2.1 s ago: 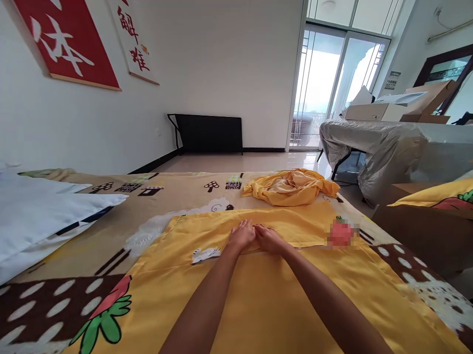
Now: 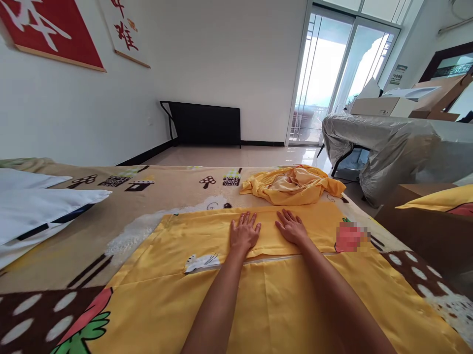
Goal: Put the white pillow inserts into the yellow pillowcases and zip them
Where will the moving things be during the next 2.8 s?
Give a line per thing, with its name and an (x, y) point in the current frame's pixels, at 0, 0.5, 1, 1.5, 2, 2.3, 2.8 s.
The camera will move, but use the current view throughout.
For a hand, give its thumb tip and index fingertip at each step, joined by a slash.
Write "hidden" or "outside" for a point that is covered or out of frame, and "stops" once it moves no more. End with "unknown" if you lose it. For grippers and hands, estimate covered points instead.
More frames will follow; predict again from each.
yellow pillowcase with carrot print and zipper: (265, 277) (264, 277) (259, 282) (257, 284) (255, 284) (257, 281) (261, 278)
right hand: (277, 222)/(278, 212) (311, 220)/(312, 211) (318, 218)/(320, 209) (219, 239)/(225, 226) (303, 236)/(301, 225) (319, 239)/(316, 227) (336, 236)/(332, 223)

